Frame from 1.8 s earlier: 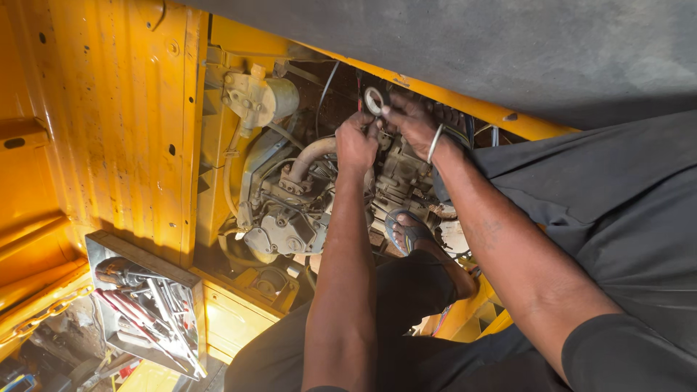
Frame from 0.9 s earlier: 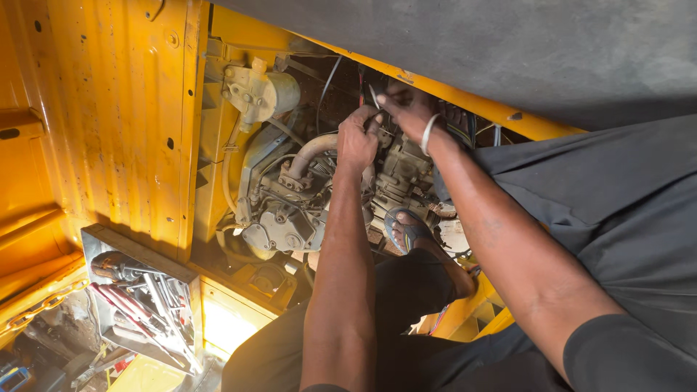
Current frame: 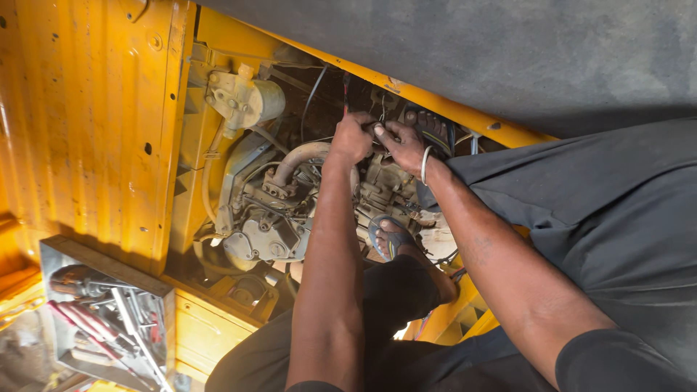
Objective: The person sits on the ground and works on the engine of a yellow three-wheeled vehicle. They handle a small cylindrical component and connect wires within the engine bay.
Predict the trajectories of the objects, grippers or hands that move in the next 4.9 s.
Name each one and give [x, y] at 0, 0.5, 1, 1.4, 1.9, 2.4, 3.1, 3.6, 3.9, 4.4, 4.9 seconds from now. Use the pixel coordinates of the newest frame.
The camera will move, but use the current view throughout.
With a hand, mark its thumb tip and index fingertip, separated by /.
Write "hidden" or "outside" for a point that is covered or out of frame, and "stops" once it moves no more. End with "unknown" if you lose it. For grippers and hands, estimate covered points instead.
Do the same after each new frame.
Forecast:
black electrical tape roll: [374, 130] [397, 131] [401, 133] [407, 142] [411, 122] [415, 124] [413, 122] [416, 119] [410, 115] [400, 120] [400, 120]
thin electrical wire bundle: [381, 118] [394, 117] [393, 110] [379, 91] [384, 100] [384, 99] [385, 100] [390, 104] [387, 102] [391, 108] [389, 107]
left hand: [376, 124]/[378, 116] [396, 112]/[391, 113] [406, 96]/[407, 100] [377, 86]/[373, 98] [401, 104]/[394, 106] [397, 90]/[387, 88] [391, 94]/[393, 91] [397, 97]/[402, 97] [392, 98]/[391, 102] [396, 111]/[394, 113] [395, 107]/[394, 104]
right hand: [367, 118]/[364, 127] [380, 121]/[387, 122] [373, 125]/[380, 115] [384, 131]/[391, 132] [401, 80]/[402, 82] [399, 89]/[412, 85] [400, 82]/[408, 87] [418, 78]/[409, 91] [402, 89]/[401, 89] [387, 105]/[390, 101] [385, 109]/[390, 96]

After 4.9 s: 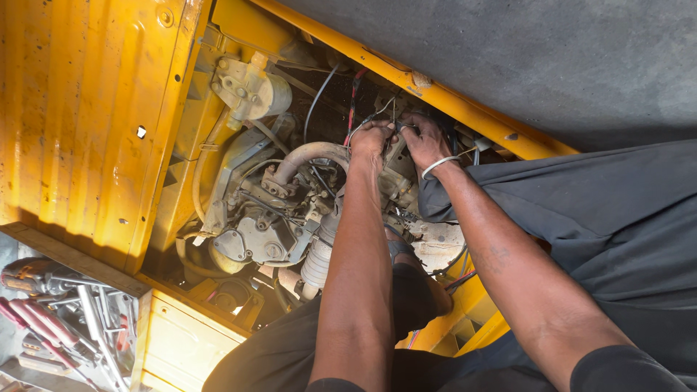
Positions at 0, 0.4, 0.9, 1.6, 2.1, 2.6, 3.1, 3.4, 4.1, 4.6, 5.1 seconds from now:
black electrical tape roll: [404, 128] [385, 116] [384, 123] [395, 117] [393, 115] [391, 114] [401, 115] [395, 122] [411, 122] [390, 118] [390, 116]
thin electrical wire bundle: [391, 117] [379, 120] [382, 125] [392, 115] [378, 109] [379, 114] [394, 110] [391, 126] [387, 115] [394, 120] [390, 125]
left hand: [397, 117]/[395, 114] [388, 118]/[387, 109] [394, 122]/[384, 112] [408, 126]/[403, 122] [402, 126]/[397, 116] [405, 131]/[401, 122] [405, 120]/[398, 115] [411, 125]/[408, 118] [405, 127]/[401, 123] [410, 123]/[407, 118] [411, 123]/[401, 115]
right hand: [391, 116]/[396, 105] [374, 118]/[372, 115] [375, 129]/[369, 124] [384, 106]/[388, 110] [382, 95]/[387, 105] [371, 97]/[388, 119] [389, 106]/[386, 112] [381, 115]/[388, 117] [385, 92]/[410, 114] [380, 119]/[380, 114] [374, 103]/[378, 111]

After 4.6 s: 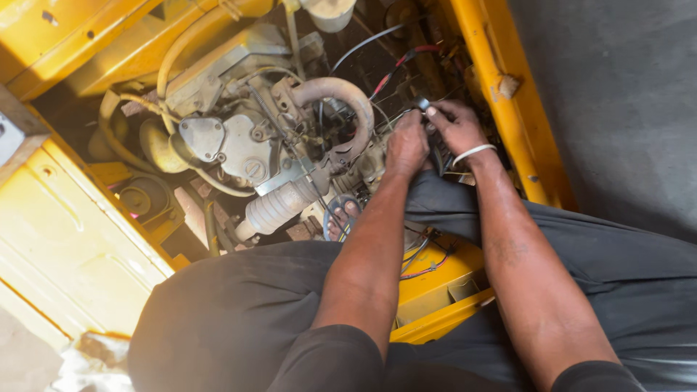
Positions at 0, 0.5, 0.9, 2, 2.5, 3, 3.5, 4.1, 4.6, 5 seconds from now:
black electrical tape roll: [425, 107] [417, 106] [412, 91] [435, 121] [430, 90] [417, 103] [433, 88] [416, 92] [440, 105] [419, 87]
thin electrical wire bundle: [408, 112] [407, 114] [430, 103] [423, 106] [438, 115] [429, 104] stops
left hand: [421, 123]/[419, 117] [426, 123]/[421, 111] [420, 95]/[417, 101] [426, 106]/[427, 101] [437, 101]/[427, 101] [434, 89]/[422, 104] [441, 99]/[425, 98] [441, 83]/[430, 100] [438, 105]/[451, 68] [457, 80]/[420, 87]
right hand: [418, 102]/[415, 97] [422, 84]/[413, 94] [429, 83]/[416, 86] [440, 84]/[427, 90] [455, 72]/[442, 70] [433, 93]/[429, 86] [455, 79]/[445, 73] [424, 93]/[416, 78] [468, 78]/[459, 66] [447, 84]/[433, 82]

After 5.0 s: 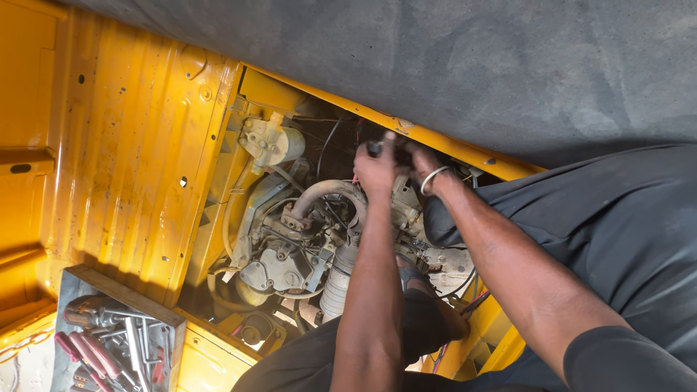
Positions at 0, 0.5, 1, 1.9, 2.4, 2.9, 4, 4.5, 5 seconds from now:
black electrical tape roll: [376, 147] [377, 154] [375, 144] [387, 160] [387, 142] [381, 151] [396, 161] [377, 152] [379, 154]
left hand: [395, 125]/[380, 144] [358, 117]/[380, 150] [377, 141]/[374, 159] [383, 156]/[382, 141] [398, 155]/[378, 126] [378, 130]/[382, 152] [388, 163]/[393, 136] [396, 139]/[390, 149] [377, 137]/[386, 159]
right hand: [393, 130]/[384, 135] [377, 154]/[373, 146] [383, 154]/[383, 142] [386, 151]/[393, 156] [391, 121]/[388, 127] [386, 125]/[383, 125] [387, 155]/[396, 154] [400, 123]/[387, 128] [369, 160]/[374, 157]

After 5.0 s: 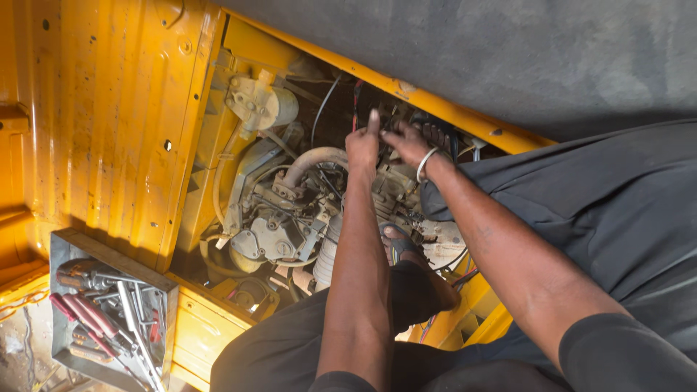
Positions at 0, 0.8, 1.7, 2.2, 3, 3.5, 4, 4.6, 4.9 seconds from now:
black electrical tape roll: [379, 119] [383, 123] [385, 142] [394, 126] [373, 135] [396, 150] [379, 133] [404, 147] [378, 129]
left hand: [377, 100]/[386, 125] [397, 132]/[375, 95] [388, 114]/[381, 125] [389, 137]/[393, 101] [356, 101]/[382, 123] [389, 125]/[387, 114] [385, 125]/[383, 132] [402, 137]/[399, 125] [375, 128]/[368, 128]
right hand: [368, 125]/[374, 123] [377, 98]/[370, 109] [372, 138]/[378, 132] [379, 112]/[381, 109] [373, 109]/[370, 113] [382, 117]/[390, 125] [382, 111]/[379, 115] [383, 116]/[387, 124] [383, 119]/[379, 119]

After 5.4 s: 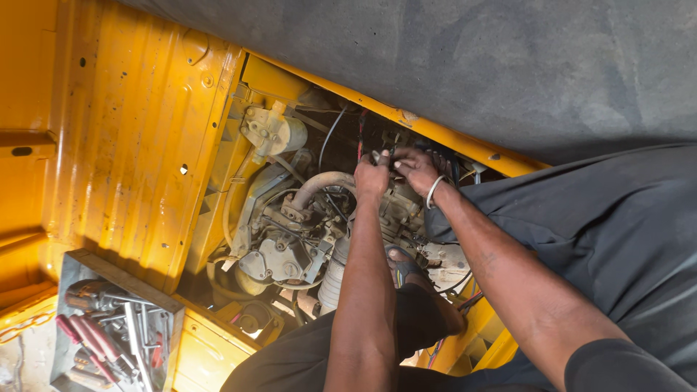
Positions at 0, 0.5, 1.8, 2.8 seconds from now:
black electrical tape roll: [377, 159] [394, 171] [390, 151] [415, 142]
thin electrical wire bundle: [394, 152] [398, 158] hidden [415, 130]
left hand: [388, 145]/[374, 149] [392, 157]/[392, 158] [423, 153]/[427, 145] [427, 136]/[432, 136]
right hand: [385, 156]/[383, 141] [390, 159]/[398, 161] [374, 144]/[386, 133] [385, 143]/[387, 149]

